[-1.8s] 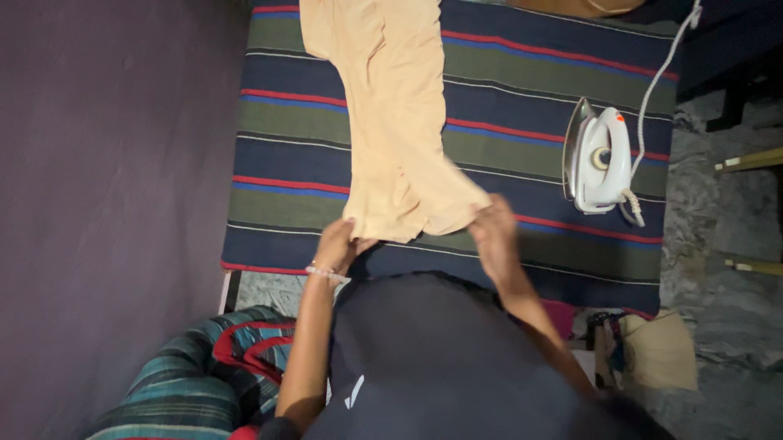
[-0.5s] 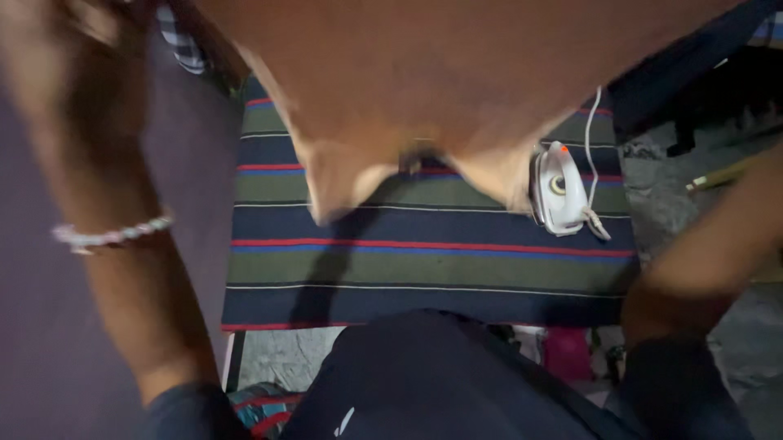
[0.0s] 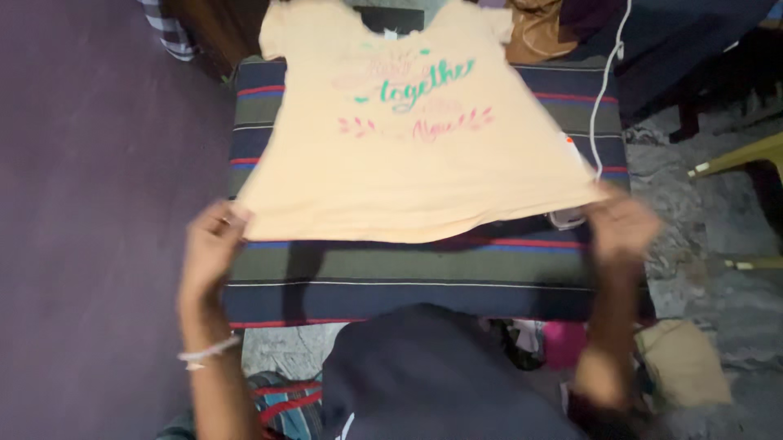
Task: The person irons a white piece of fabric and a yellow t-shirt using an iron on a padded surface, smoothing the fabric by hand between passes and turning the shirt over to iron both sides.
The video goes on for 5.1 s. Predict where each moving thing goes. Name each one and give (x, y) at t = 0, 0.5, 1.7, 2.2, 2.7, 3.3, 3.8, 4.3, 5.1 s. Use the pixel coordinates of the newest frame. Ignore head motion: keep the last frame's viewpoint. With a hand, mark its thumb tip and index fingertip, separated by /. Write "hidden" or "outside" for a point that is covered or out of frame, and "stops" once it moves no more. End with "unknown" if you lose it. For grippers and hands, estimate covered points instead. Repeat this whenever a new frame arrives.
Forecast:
pale yellow printed t-shirt: (404, 104) (399, 145) (402, 155) (393, 152) (392, 153) (393, 154) (386, 152) stops
white electric iron: (573, 165) (573, 165) (573, 165) (573, 165) (573, 165) (573, 165) (573, 165) (552, 175) (424, 257)
left hand: (248, 220)/(250, 221) (295, 263)/(295, 263) (398, 284)/(401, 277) (389, 278)/(390, 272) (388, 285)/(397, 267) (389, 292)/(402, 271) (389, 299)/(405, 278) (292, 280)/(263, 279) (279, 279)/(276, 286)
right hand: (593, 206)/(593, 202) (527, 249)/(526, 238) (438, 276)/(436, 269) (438, 273)/(437, 262) (503, 261)/(517, 250) (518, 253)/(525, 251) (589, 212)/(597, 213) (548, 164)/(553, 166) (418, 267)/(434, 246)

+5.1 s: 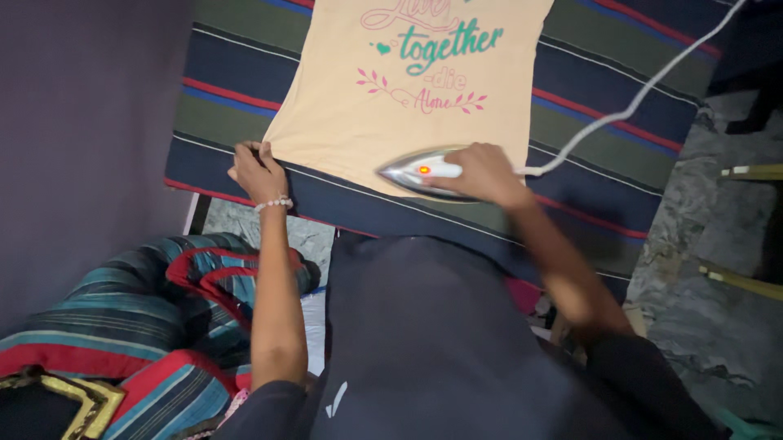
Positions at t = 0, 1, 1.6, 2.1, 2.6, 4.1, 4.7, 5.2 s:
white electric iron: (440, 175) (387, 151) (405, 161) (361, 155) (383, 125) (409, 156) (455, 83) (459, 158)
left hand: (266, 142)/(260, 148) (256, 143)/(222, 127) (268, 141)/(264, 143) (316, 80)/(301, 78) (298, 70)/(290, 81) (299, 150)/(290, 154) (294, 146)/(284, 144) (344, 149)/(341, 110)
right hand: (427, 184)/(450, 168) (370, 152)/(399, 141) (390, 163)/(416, 150) (350, 161)/(380, 152) (369, 122)/(400, 122) (398, 155)/(424, 150) (444, 65)/(466, 83) (449, 149)/(470, 153)

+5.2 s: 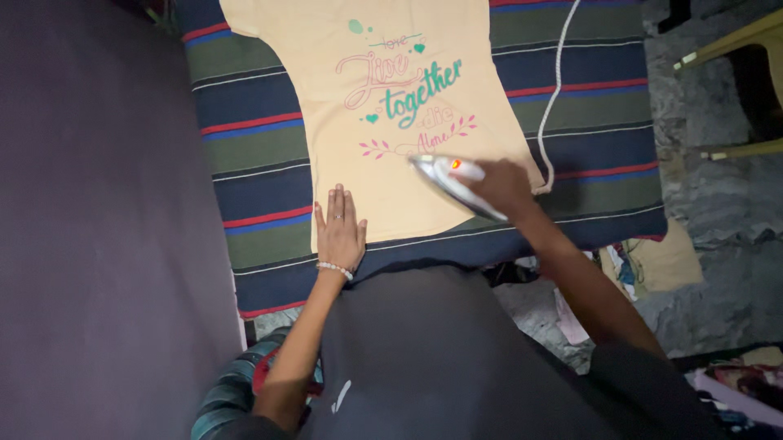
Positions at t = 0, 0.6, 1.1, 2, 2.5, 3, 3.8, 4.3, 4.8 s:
pale yellow printed t-shirt: (401, 88) (401, 88) (401, 88) (401, 88) (401, 88) (401, 88) (401, 88) (416, 81) (424, 64)
white electric iron: (465, 183) (503, 152) (532, 121) (536, 169) (563, 156) (436, 143) (602, 140) (609, 96) (609, 96)
left hand: (364, 220)/(346, 191) (372, 215)/(346, 188) (374, 217)/(341, 193) (364, 226)/(326, 212) (365, 225)/(328, 211) (359, 227)/(327, 211) (358, 222)/(325, 207) (350, 210)/(329, 214) (335, 162)/(339, 160)
right hand: (453, 179)/(472, 172) (491, 144)/(509, 143) (520, 107)/(545, 111) (534, 160)/(550, 158) (559, 148)/(567, 149) (424, 143)/(443, 130) (600, 135)/(616, 125) (542, 173)/(566, 156) (624, 93)/(615, 85)

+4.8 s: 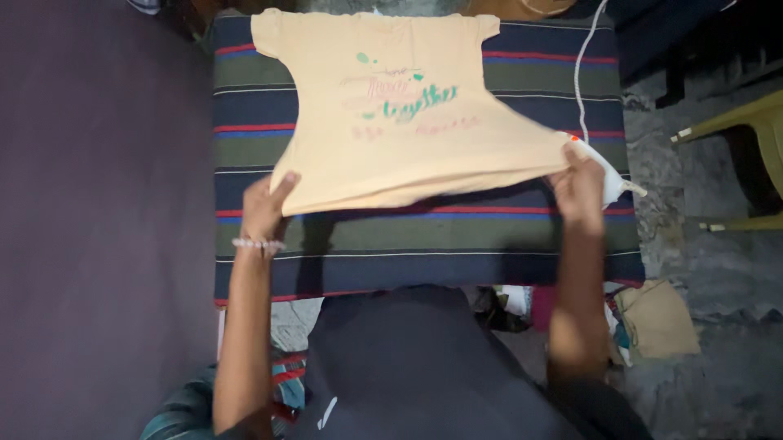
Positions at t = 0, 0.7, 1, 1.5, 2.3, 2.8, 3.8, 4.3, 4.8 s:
pale yellow printed t-shirt: (398, 103) (407, 143) (403, 143) (407, 145) (395, 148) (401, 145) (385, 132) (396, 132) (402, 143)
left hand: (296, 178)/(303, 177) (330, 272)/(325, 279) (319, 276)/(311, 275) (318, 206)/(309, 198) (287, 61)/(264, 48) (272, 58)/(264, 61) (254, 15)/(247, 29) (254, 24)/(242, 39) (275, 92)/(251, 88)
right hand: (569, 146)/(562, 138) (530, 236)/(527, 233) (525, 234)/(528, 232) (471, 222)/(476, 212) (431, 215)/(436, 211) (434, 210)/(441, 206) (465, 25)/(480, 22) (495, 31)/(502, 41) (506, 70)/(506, 64)

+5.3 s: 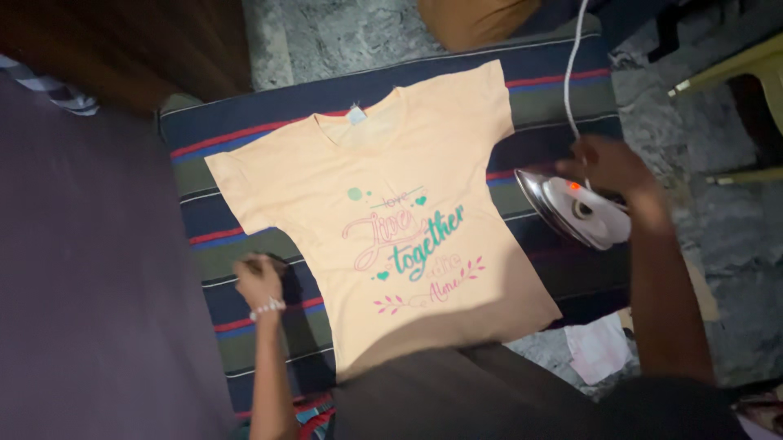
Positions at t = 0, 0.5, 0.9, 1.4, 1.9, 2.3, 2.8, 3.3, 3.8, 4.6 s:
white electric iron: (577, 211) (578, 211) (498, 255) (467, 186) (507, 275) (454, 221) (478, 300) (402, 234) (443, 309) (399, 301)
left hand: (267, 256)/(262, 259) (353, 319)/(335, 325) (355, 313)/(349, 319) (353, 313)/(349, 325) (354, 317)/(349, 323) (350, 320)/(348, 327) (346, 327)/(343, 334) (348, 329)/(343, 335) (346, 331)/(341, 333) (342, 340)/(329, 333)
right hand: (561, 166)/(577, 152) (570, 203)/(577, 193) (488, 240)/(503, 235) (456, 162)/(475, 167) (492, 270)/(493, 253) (436, 203)/(452, 204) (459, 297)/(456, 274) (379, 220)/(398, 217) (423, 311)/(436, 294) (378, 305)/(388, 286)

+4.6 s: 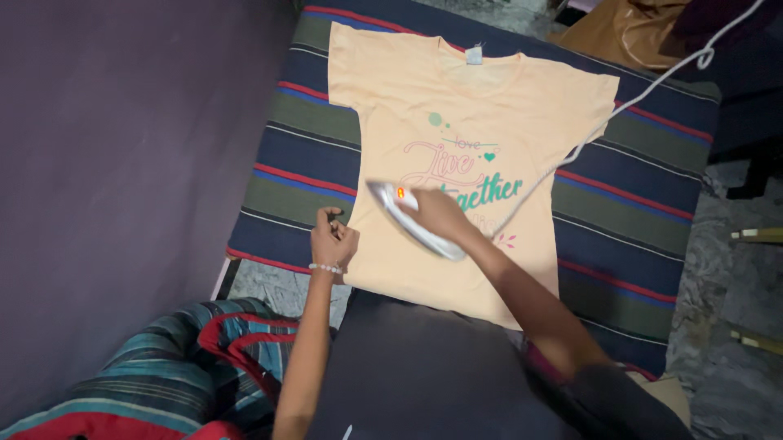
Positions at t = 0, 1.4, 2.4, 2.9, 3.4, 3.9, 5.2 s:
white electric iron: (415, 219) (438, 235) (479, 206) (497, 189) (576, 261) (637, 225) (644, 219)
left hand: (346, 226)/(338, 214) (359, 119)/(338, 110) (376, 162)/(363, 134) (367, 169)/(367, 158) (363, 167)/(366, 155) (368, 167)/(357, 162) (411, 167)/(408, 136)
right hand: (399, 205)/(413, 200) (432, 218)/(447, 214) (481, 187)/(496, 196) (499, 164)/(510, 179) (586, 237)/(596, 254) (640, 196)/(662, 203) (659, 212)/(682, 213)

